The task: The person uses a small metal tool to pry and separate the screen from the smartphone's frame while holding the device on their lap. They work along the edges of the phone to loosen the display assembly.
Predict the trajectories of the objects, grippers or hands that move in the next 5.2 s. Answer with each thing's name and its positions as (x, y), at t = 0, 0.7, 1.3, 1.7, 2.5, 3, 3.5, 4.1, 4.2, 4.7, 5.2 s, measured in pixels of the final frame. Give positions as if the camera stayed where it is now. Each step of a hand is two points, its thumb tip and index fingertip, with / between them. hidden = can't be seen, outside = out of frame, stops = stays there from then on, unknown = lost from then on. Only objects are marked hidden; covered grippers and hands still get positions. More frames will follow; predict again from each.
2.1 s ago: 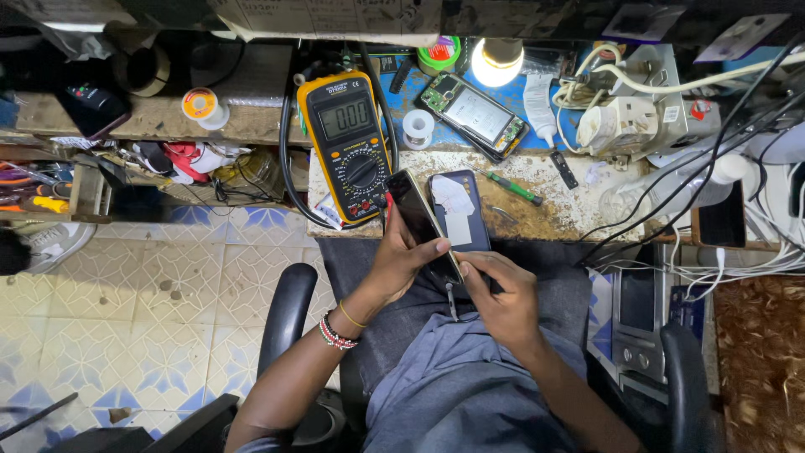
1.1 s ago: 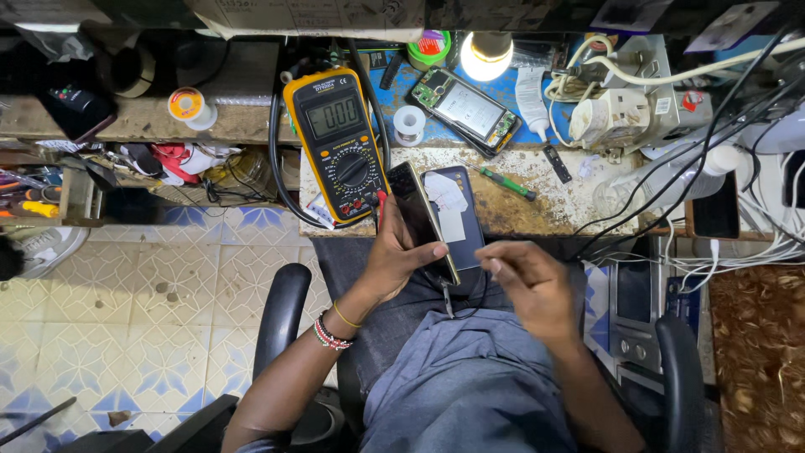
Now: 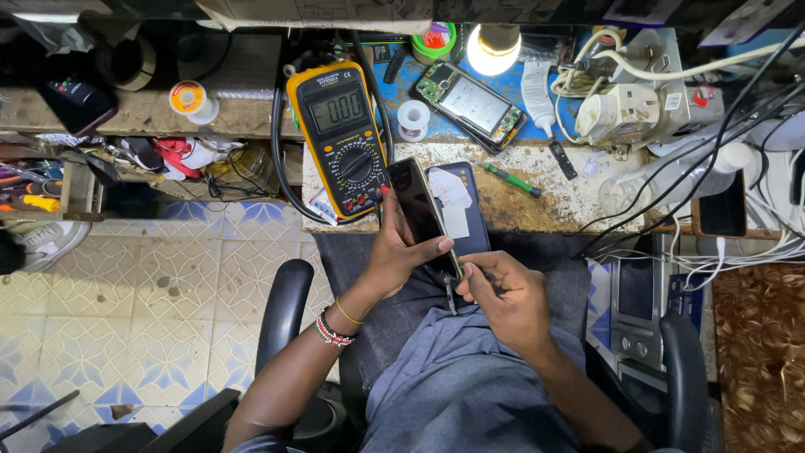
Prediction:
black-screen smartphone: (424, 219) (423, 219) (420, 216) (418, 216) (411, 216) stops
small thin metal pry tool: (460, 266) (461, 262) (461, 258) (463, 256) (455, 250) (464, 257) (462, 255) stops
left hand: (445, 239)/(408, 177) (448, 240)/(407, 177) (445, 237)/(403, 179) (449, 236)/(399, 183) (451, 233)/(390, 192) (446, 231)/(392, 186) (444, 232)/(392, 183) (444, 234)/(383, 191) (447, 235)/(384, 193) (445, 228)/(387, 188) (446, 229)/(390, 189)
right hand: (469, 268)/(459, 263) (471, 266)/(462, 261) (470, 262)/(465, 257) (471, 260)/(465, 257) (460, 257)/(459, 250) (476, 258)/(469, 252) (469, 258)/(464, 253) (461, 253)/(456, 248) (459, 256)/(456, 247) (473, 257)/(465, 249) (468, 251)/(465, 252)

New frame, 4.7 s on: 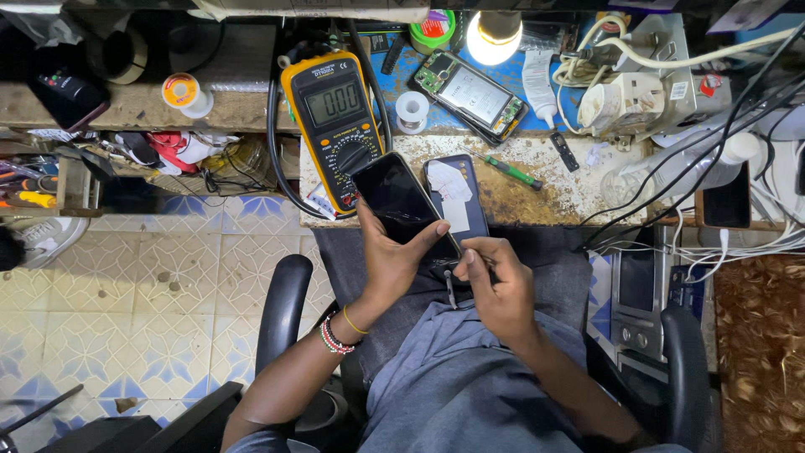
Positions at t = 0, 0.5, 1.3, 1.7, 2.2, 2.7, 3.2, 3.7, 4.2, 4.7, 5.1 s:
left hand: (444, 223)/(385, 183) (445, 224)/(388, 184) (447, 224)/(391, 189) (451, 226)/(393, 186) (449, 230)/(392, 186) (449, 233)/(394, 183) (440, 222)/(420, 203) (434, 218)/(427, 208) (437, 224)/(430, 213) stops
right hand: (473, 252)/(464, 244) (468, 247)/(465, 247) (457, 250)/(456, 246) (474, 243)/(460, 238) (466, 247)/(457, 244) (464, 250)/(457, 249) (495, 250)/(491, 214) (472, 252)/(464, 241) (463, 254)/(459, 249) stops

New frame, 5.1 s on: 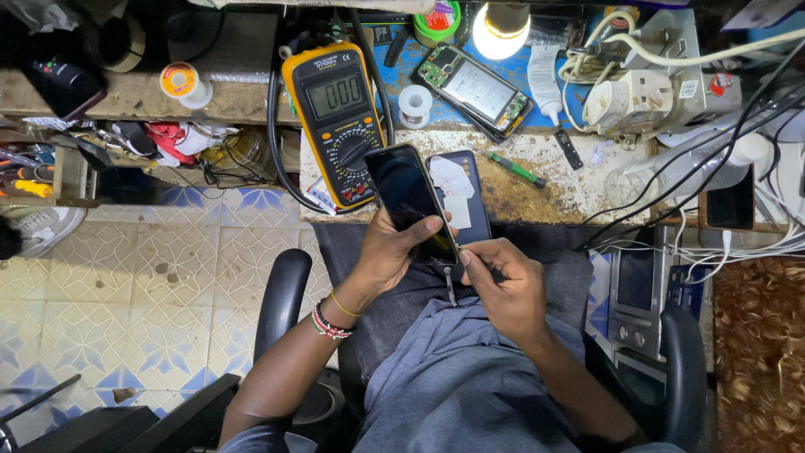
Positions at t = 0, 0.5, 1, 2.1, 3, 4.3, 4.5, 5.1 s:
SIM tray with red and white card: hidden hidden hidden hidden (461, 245) (475, 226) (469, 226) (468, 226)
left hand: (441, 223)/(436, 212) (449, 223)/(432, 208) (437, 216)/(429, 205) (436, 221)/(426, 209) (437, 216)/(426, 201) (426, 207)/(415, 202) stops
right hand: (464, 253)/(459, 248) (463, 246)/(460, 241) (486, 235)/(475, 223) (465, 244)/(458, 244) (468, 242)/(462, 245) (491, 227)/(485, 216) (482, 219)/(478, 214) (484, 211)/(479, 204)

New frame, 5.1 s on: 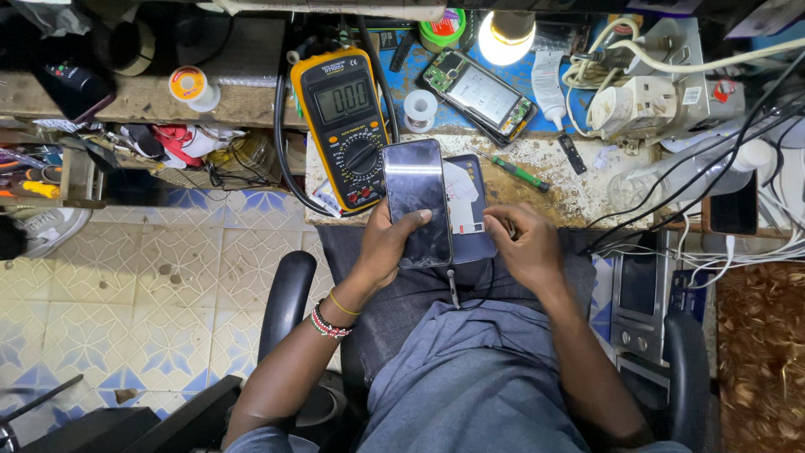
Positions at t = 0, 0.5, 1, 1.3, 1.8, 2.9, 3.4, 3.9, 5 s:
black-screen smartphone: (418, 203) (426, 201) (418, 204) (424, 212) (414, 215) (402, 212) (442, 229) (465, 244) (472, 251)
small thin metal pry tool: hidden hidden (478, 261) (475, 263) (474, 256) (465, 246) hidden hidden hidden
left hand: (429, 211)/(419, 206) (455, 236)/(419, 186) (463, 236)/(427, 191) (467, 242)/(430, 208) (453, 243)/(410, 217) (446, 233)/(402, 206) (482, 263)/(440, 206) (479, 276)/(449, 227) (491, 290)/(457, 243)
right hand: (489, 216)/(484, 208) (451, 257)/(458, 247) (487, 271)/(485, 259) (481, 267)/(485, 261) (482, 259)/(480, 258) (471, 252)/(469, 252) (536, 243)/(518, 226) (512, 241)/(496, 224) (519, 246)/(503, 231)

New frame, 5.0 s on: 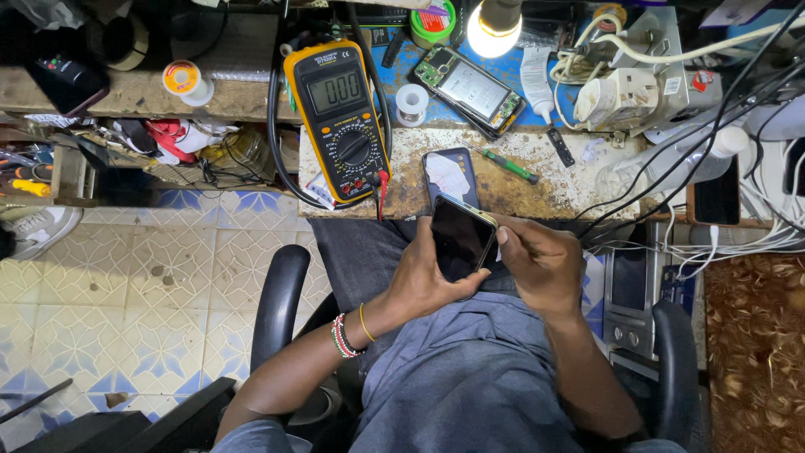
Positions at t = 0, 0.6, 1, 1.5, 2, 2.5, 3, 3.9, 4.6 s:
black-screen smartphone: (462, 237) (481, 217) (404, 216) (392, 202) (402, 198) (404, 203) (398, 205) (401, 204) (393, 211)
left hand: (481, 275)/(447, 231) (469, 250)/(427, 175) (435, 227)/(409, 201) (427, 210)/(388, 198) (430, 212)/(399, 193) (428, 210)/(397, 190) (422, 223)/(388, 203) (432, 215)/(393, 190) (424, 222)/(379, 202)
right hand: (507, 230)/(491, 216) (543, 230)/(537, 232) (443, 258)/(438, 235) (483, 256)/(463, 225) (476, 242)/(473, 233) (468, 247)/(465, 234) (470, 244)/(464, 235) (471, 244)/(469, 235) (467, 235)/(460, 228)

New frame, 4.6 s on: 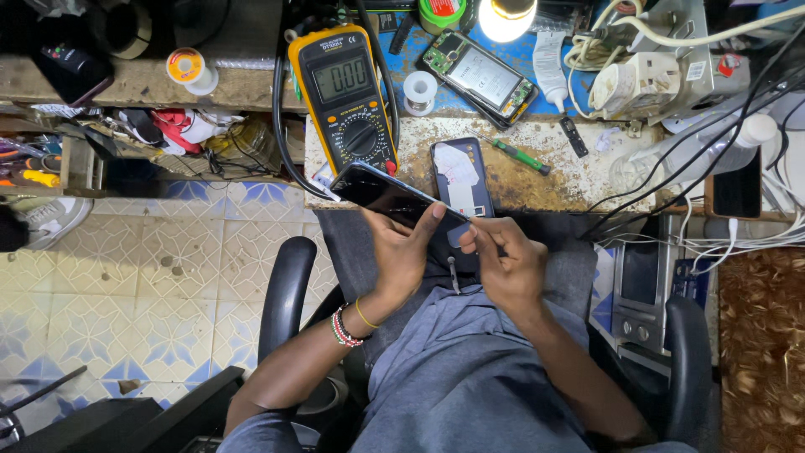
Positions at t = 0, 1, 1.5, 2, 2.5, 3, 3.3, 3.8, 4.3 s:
black-screen smartphone: (400, 203) (425, 184) (426, 191) stops
small thin metal pry tool: (470, 223) (504, 220) (508, 238) stops
left hand: (433, 214)/(386, 194) (469, 209)/(459, 187) (462, 218)/(452, 194) (462, 218)/(454, 194) (464, 221)/(456, 199) (469, 220)/(460, 198) stops
right hand: (477, 227)/(469, 220) (514, 229)/(504, 221) (524, 242)/(504, 242) (519, 244)/(497, 242) (518, 245)/(496, 237) (516, 241)/(497, 231) stops

